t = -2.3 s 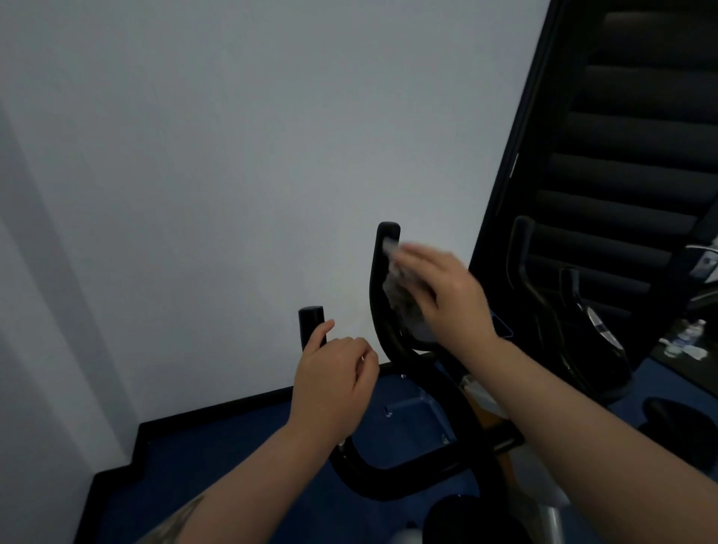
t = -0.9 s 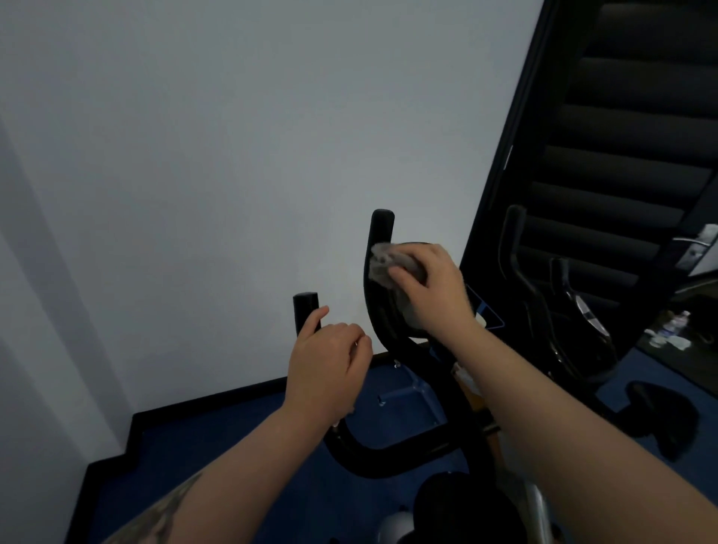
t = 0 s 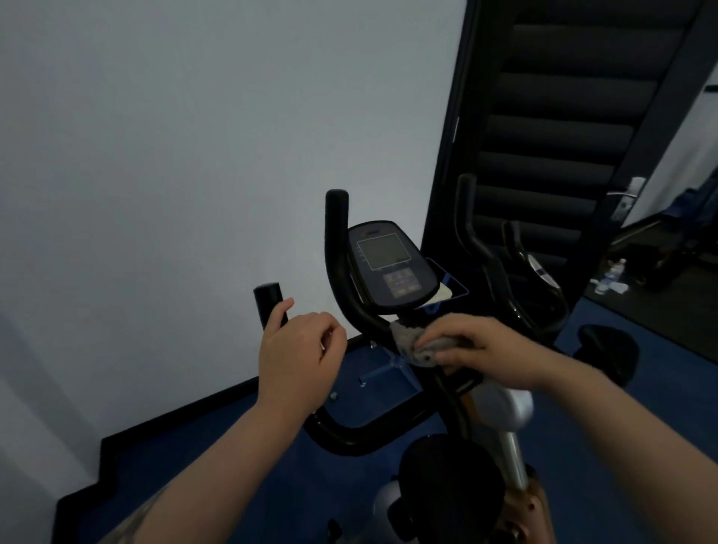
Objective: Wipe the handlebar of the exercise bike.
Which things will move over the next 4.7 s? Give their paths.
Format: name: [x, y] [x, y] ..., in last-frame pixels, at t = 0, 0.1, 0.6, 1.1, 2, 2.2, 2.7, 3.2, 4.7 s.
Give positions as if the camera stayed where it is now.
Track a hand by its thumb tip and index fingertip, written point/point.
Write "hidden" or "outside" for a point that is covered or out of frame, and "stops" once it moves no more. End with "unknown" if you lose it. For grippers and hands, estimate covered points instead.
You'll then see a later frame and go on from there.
grey cleaning cloth: [418, 345] [401, 321] [427, 349] [470, 380] [399, 322] [441, 353] [470, 372] [396, 389] [391, 390]
left hand: [330, 322]/[335, 344] [337, 330]/[335, 354] [341, 336]/[332, 373] [345, 339]/[324, 374] [344, 341]/[326, 374] [342, 341]/[324, 374] [342, 340]/[323, 373] [307, 331]/[327, 320] [288, 301]/[299, 319]
right hand: [430, 357]/[412, 344] [411, 335]/[396, 319] [431, 359]/[417, 343] [466, 375]/[457, 360] [400, 326]/[393, 311] [443, 366]/[444, 368] [459, 369]/[458, 368] [383, 384]/[395, 374] [405, 392]/[408, 373]

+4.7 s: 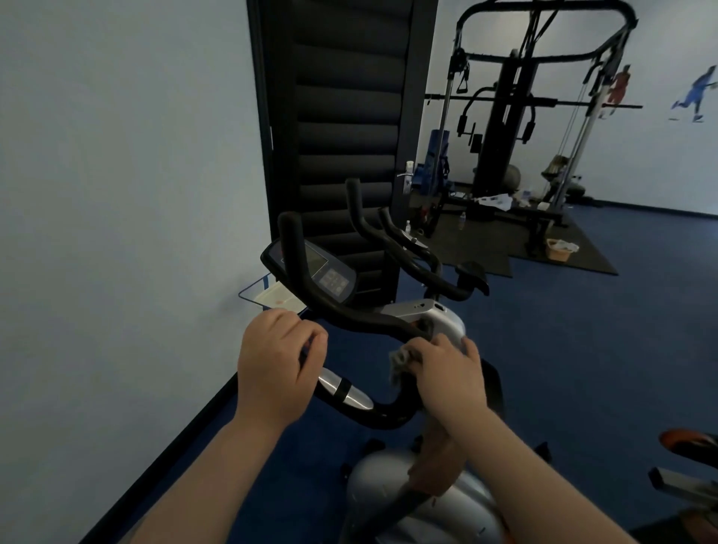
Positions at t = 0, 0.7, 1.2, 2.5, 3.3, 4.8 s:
grey cleaning cloth: [402, 361] [394, 378] [372, 394] [311, 373] [375, 404] [393, 386]
left hand: [315, 325]/[319, 339] [313, 327]/[316, 346] [311, 321]/[313, 341] [276, 344]/[283, 312] [350, 349]/[357, 363] [348, 348]/[343, 378]
right hand: [416, 355]/[405, 342] [399, 368]/[392, 363] [365, 411]/[356, 383] [306, 367]/[292, 334] [369, 410]/[364, 377] [387, 388]/[381, 379]

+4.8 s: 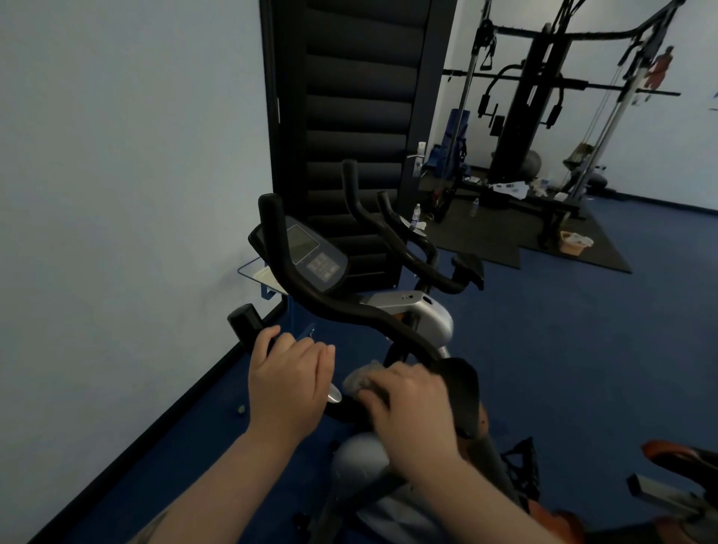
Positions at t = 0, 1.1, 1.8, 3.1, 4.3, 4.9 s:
grey cleaning cloth: [363, 381] [379, 365] [370, 379] [305, 380] [384, 397] [433, 363]
left hand: [319, 340]/[315, 368] [321, 340]/[315, 368] [322, 340]/[316, 369] [254, 315]/[275, 293] [347, 329]/[335, 364] [370, 329]/[361, 357]
right hand: [357, 383]/[352, 373] [385, 347]/[374, 342] [364, 377]/[363, 369] [309, 357]/[296, 352] [378, 381]/[371, 371] [441, 369]/[436, 355]

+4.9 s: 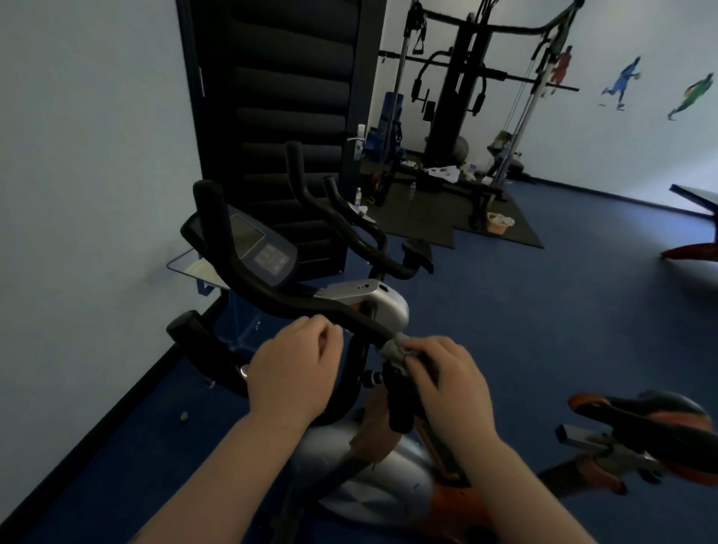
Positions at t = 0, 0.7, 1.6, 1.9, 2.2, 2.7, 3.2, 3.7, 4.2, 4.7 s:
grey cleaning cloth: [398, 352] [419, 369] [419, 375] [395, 365] [433, 364] [403, 353] [402, 334] [415, 302] [373, 318] [338, 296]
left hand: [334, 324]/[326, 354] [354, 344]/[346, 368] [341, 348]/[340, 383] stops
right hand: [407, 357]/[401, 344] [426, 385]/[416, 391] [427, 394]/[429, 397] [397, 374]/[386, 369] [423, 363]/[431, 370] [414, 370]/[410, 371] [412, 353]/[406, 344] [403, 297]/[409, 277] [378, 305]/[349, 305] [329, 311]/[323, 293]

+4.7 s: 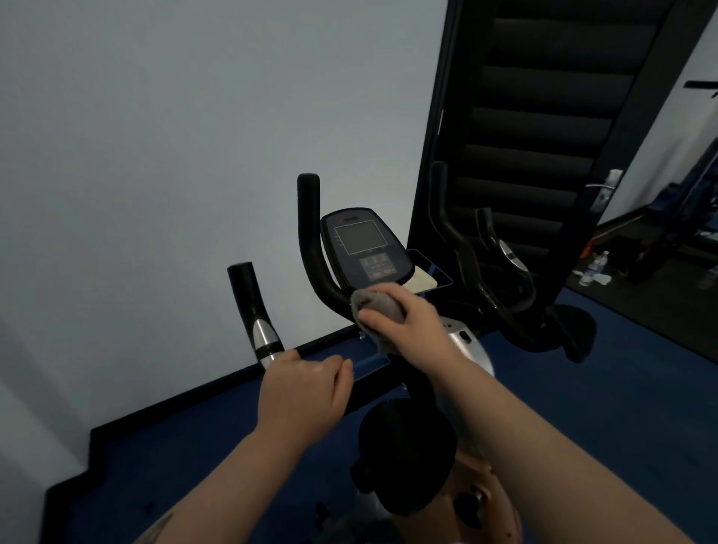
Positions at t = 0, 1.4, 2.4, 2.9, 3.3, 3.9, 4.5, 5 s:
grey cleaning cloth: [376, 310] [421, 332] [420, 322] [471, 355] [426, 317] [349, 300] [356, 308] [322, 272]
left hand: [344, 357]/[327, 392] [345, 357]/[327, 394] [343, 359]/[326, 395] [346, 356]/[330, 390] [342, 355]/[325, 392] [344, 362]/[325, 395] [307, 333]/[314, 356] [260, 251]/[274, 261]
right hand: [358, 318]/[361, 299] [421, 339]/[411, 320] [418, 330]/[416, 328] [462, 377]/[459, 342] [420, 315]/[424, 320] [337, 311]/[330, 285] [361, 332]/[342, 306] [320, 290]/[312, 268]

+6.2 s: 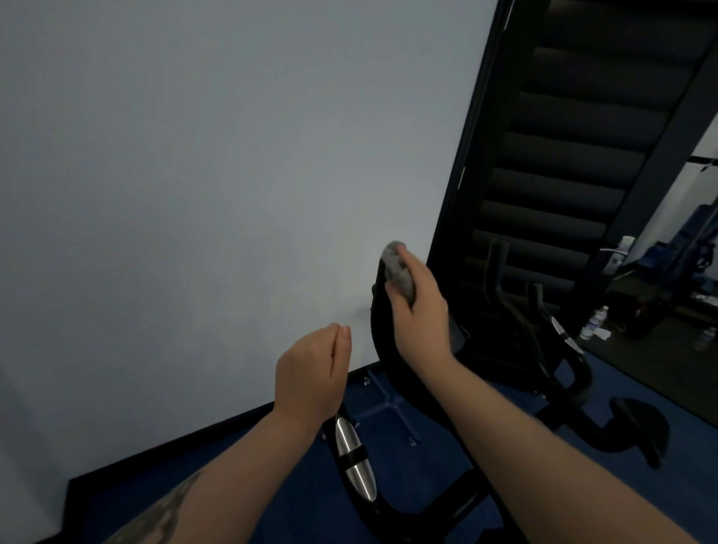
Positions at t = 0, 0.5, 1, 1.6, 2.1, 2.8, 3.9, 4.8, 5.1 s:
grey cleaning cloth: [397, 270] [401, 296] [392, 356] [434, 398] [457, 409] [518, 452] [461, 402] [485, 421] [534, 502]
left hand: [340, 327]/[335, 362] [340, 330]/[336, 365] [365, 366]/[369, 379] [391, 378]/[392, 352] [409, 396]/[411, 370] [434, 408]/[435, 377] [439, 414]/[435, 385] [444, 416]/[438, 387] [445, 416]/[439, 387]
right hand: [390, 283]/[398, 247] [388, 308]/[396, 273] [384, 389]/[379, 344] [436, 426]/[423, 385] [458, 428]/[451, 389] [507, 444]/[501, 428] [455, 413]/[449, 387] [480, 426]/[475, 406] [530, 501]/[522, 493]

